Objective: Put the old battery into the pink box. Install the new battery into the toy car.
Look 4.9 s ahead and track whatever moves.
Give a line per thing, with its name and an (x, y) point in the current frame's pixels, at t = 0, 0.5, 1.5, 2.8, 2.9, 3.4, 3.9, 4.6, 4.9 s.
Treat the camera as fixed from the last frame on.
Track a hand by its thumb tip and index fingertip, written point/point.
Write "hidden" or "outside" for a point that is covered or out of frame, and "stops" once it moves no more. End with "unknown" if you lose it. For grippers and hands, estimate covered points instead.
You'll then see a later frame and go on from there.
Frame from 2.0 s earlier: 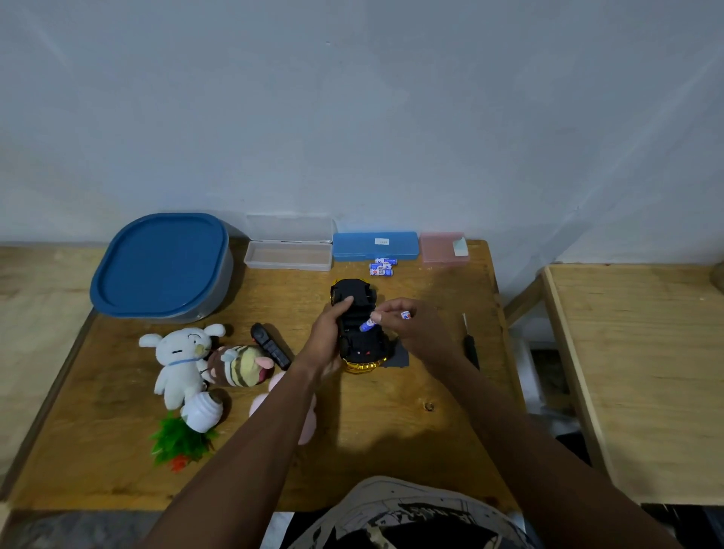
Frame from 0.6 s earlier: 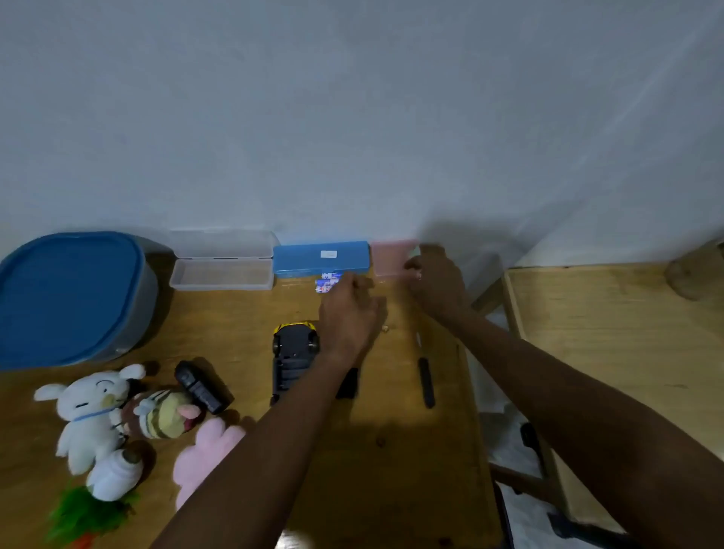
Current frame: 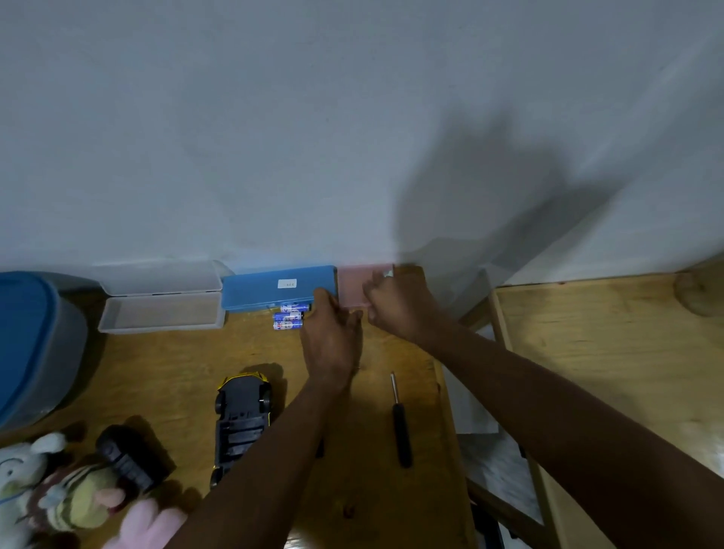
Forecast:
bunch of old blue and white batteries: hidden (379, 293) (380, 284) (358, 290) stops
left hand: (357, 313)/(339, 308) (354, 309)/(338, 300) (351, 315)/(353, 309) (351, 315)/(348, 309) (349, 314)/(340, 309) (361, 315)/(345, 293) (352, 304)/(345, 297) (315, 336)/(313, 314) (226, 409)/(209, 386)
right hand: (386, 311)/(390, 305) (370, 300)/(373, 292) (368, 282)/(377, 277) (384, 287)/(386, 266) (384, 299)/(384, 282) (385, 308)/(389, 286) (384, 305)/(385, 290) (368, 320)/(371, 289) (288, 402)/(294, 381)

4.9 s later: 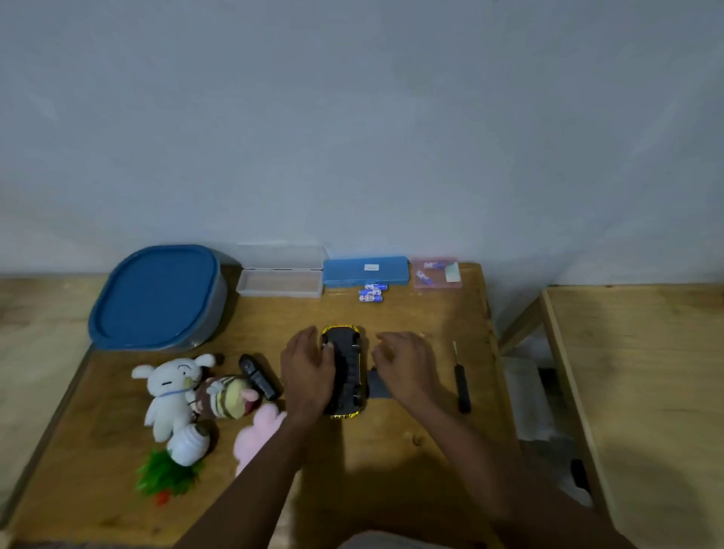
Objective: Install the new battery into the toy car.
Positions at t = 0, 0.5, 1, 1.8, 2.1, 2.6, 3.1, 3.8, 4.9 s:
black and yellow toy car: (343, 371) (340, 367) (334, 351) (326, 348) (327, 345) (354, 351) (356, 325) (353, 319) (351, 317)
blue and white AA battery: (370, 299) (370, 299) (370, 299) (361, 308) (369, 324) (384, 322) (375, 308) (356, 329) (351, 329)
left hand: (329, 346)/(316, 331) (320, 355)/(332, 360) (310, 335)/(334, 340) (299, 332)/(323, 336) (302, 327)/(327, 331) (328, 335)/(356, 342) (328, 312)/(363, 315) (325, 308)/(360, 305) (320, 305)/(359, 303)
right hand: (374, 345)/(377, 334) (350, 357)/(347, 345) (368, 316)/(366, 315) (357, 303)/(360, 300) (362, 329)/(366, 324) (387, 324)/(389, 319) (380, 312)/(384, 304) (362, 335)/(365, 324) (363, 331)/(362, 313)

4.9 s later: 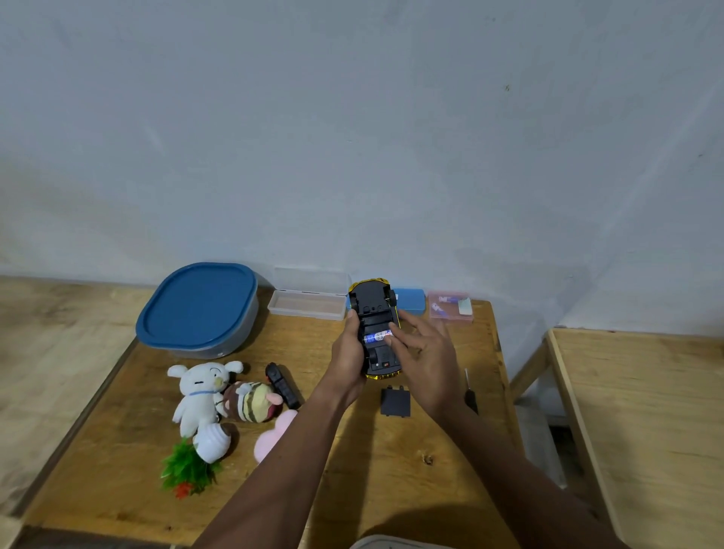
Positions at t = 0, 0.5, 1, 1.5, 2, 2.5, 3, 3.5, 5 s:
black and yellow toy car: (377, 328) (373, 333) (361, 344) (356, 374) (357, 362) (355, 348) (355, 361) (373, 358) (378, 342)
blue and white AA battery: (378, 336) (374, 342) (361, 351) (355, 381) (357, 367) (354, 353) (355, 366) (373, 365) (385, 348)
blue and white AA battery: (389, 320) (389, 320) (389, 320) (389, 320) (389, 320) (387, 321) (392, 346) (400, 336) (383, 342)
left hand: (353, 312)/(386, 316) (351, 318)/(383, 322) (339, 327)/(368, 334) (337, 356)/(361, 367) (341, 345)/(365, 355) (337, 332)/(359, 342) (335, 341)/(359, 354) (352, 339)/(381, 350) (360, 328)/(384, 329)
right hand: (390, 334)/(390, 320) (385, 346)/(388, 333) (378, 358)/(375, 339) (395, 387)/(392, 374) (392, 352)/(392, 345) (388, 318)/(388, 321) (395, 341)/(394, 336) (403, 333)/(404, 320) (371, 345)/(385, 325)

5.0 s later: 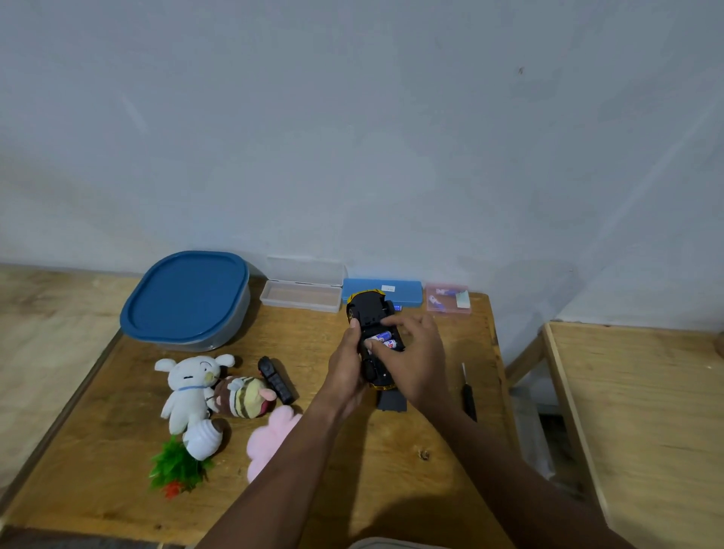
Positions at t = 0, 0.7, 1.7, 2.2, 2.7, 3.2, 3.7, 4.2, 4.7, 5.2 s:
black and yellow toy car: (376, 337) (375, 336) (349, 342) (348, 345) (345, 350) (367, 349) (380, 347) (380, 346) (380, 339) (381, 335)
blue and white AA battery: (382, 344) (383, 343) (350, 347) (349, 351) (344, 357) (367, 355) (379, 355) (380, 355) (380, 348) (380, 343)
blue and white AA battery: (380, 337) (380, 335) (349, 340) (348, 344) (343, 349) (367, 346) (378, 345) (379, 345) (377, 338) (376, 334)
blue and white AA battery: (396, 306) (396, 306) (396, 306) (389, 309) (398, 321) (382, 332) (388, 334) (382, 332) (378, 326) (379, 323)
left hand: (357, 323)/(381, 324) (356, 321)/(374, 320) (331, 326)/(352, 335) (328, 330)/(349, 337) (325, 333)/(349, 343) (345, 327)/(374, 334) (356, 326)/(387, 332) (355, 326)/(384, 331) (354, 321)/(385, 324) (355, 315)/(385, 318)
right hand: (369, 341)/(384, 320) (367, 339)/(384, 307) (386, 313)/(387, 315) (387, 314)/(388, 309) (391, 318)/(391, 317) (388, 338)/(388, 330) (397, 341)/(396, 331) (393, 339)/(397, 325) (389, 330)/(392, 315) (391, 328)/(393, 318)

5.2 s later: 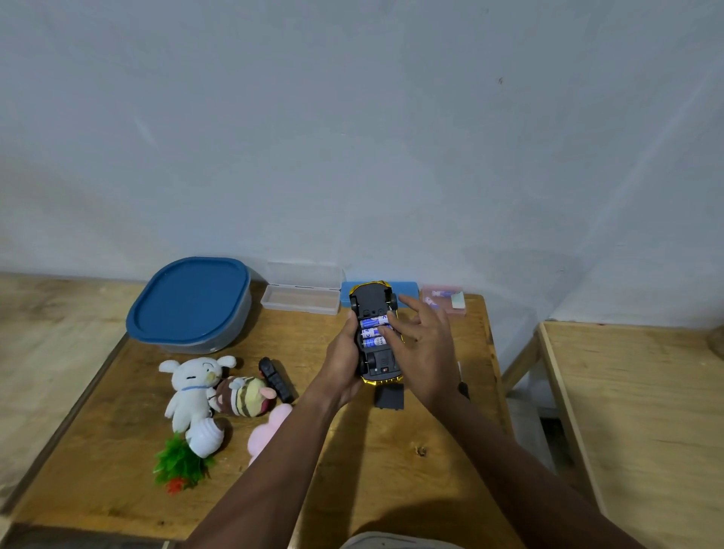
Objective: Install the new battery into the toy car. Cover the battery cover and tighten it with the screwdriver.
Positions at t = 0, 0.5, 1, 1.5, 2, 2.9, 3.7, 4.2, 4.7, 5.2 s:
black and yellow toy car: (377, 333) (373, 336) (356, 347) (347, 381) (352, 380) (363, 362) (371, 365) (383, 390) (402, 388) (412, 390)
blue and white AA battery: (376, 341) (371, 344) (356, 355) (348, 388) (353, 388) hidden hidden hidden hidden hidden
blue and white AA battery: (372, 332) (369, 335) (355, 346) (347, 380) (352, 379) hidden hidden hidden hidden hidden
blue and white AA battery: (374, 321) (371, 324) (355, 337) (345, 371) (351, 371) hidden hidden hidden hidden hidden
black battery cover: (389, 397) (389, 397) (389, 397) (388, 393) (391, 372) (363, 361) (371, 364) (383, 389) (401, 388) (410, 390)
left hand: (352, 314)/(380, 317) (350, 317)/(380, 321) (335, 330)/(361, 338) (328, 362)/(348, 372) (332, 363)/(354, 372) (341, 340)/(369, 344) (361, 346)/(371, 347) (375, 371)/(382, 371) (395, 369)/(401, 372) (405, 370)/(411, 374)
right hand: (385, 324)/(387, 315) (384, 329)/(384, 319) (373, 347)/(371, 329) (387, 397)/(389, 369) (399, 372)/(394, 363) (373, 347)/(365, 339) (376, 354)/(391, 320) (389, 377)/(409, 350) (439, 380)/(438, 377) (458, 389)/(457, 388)

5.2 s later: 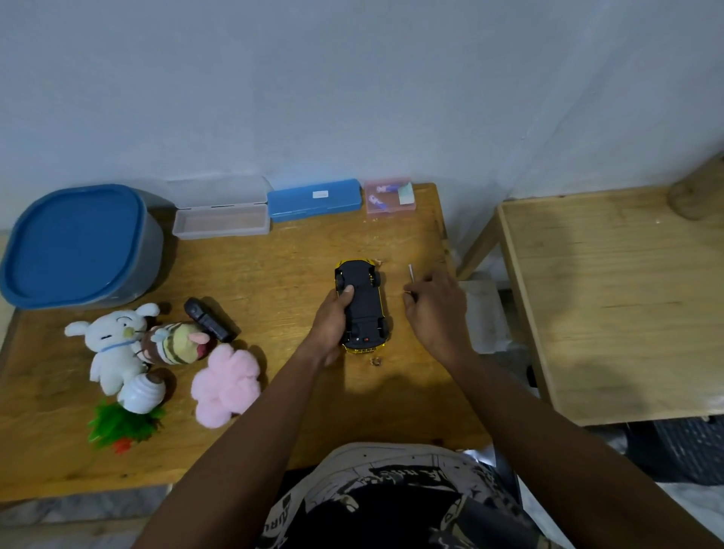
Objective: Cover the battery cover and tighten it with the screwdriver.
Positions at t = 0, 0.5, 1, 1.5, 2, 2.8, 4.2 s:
black and yellow toy car: (361, 306) (362, 306) (363, 306) (357, 305) (357, 312) (349, 311) (341, 301)
black battery cover: (361, 304) (362, 305) (363, 305) (358, 304) (357, 311) (349, 311) (341, 301)
tiny metal screw: hidden hidden hidden (384, 277) (357, 292) (350, 291) (342, 281)
left hand: (350, 288)/(359, 289) (351, 289)/(359, 290) (352, 289)/(359, 290) (346, 288)/(355, 289) (344, 293)/(355, 290) (337, 293)/(347, 288) (328, 287)/(336, 276)
right hand: (409, 296)/(409, 295) (409, 292)/(410, 296) (408, 292)/(406, 295) (390, 277)/(389, 280) (360, 288)/(359, 291) (353, 292)/(354, 292) (344, 279)/(358, 263)

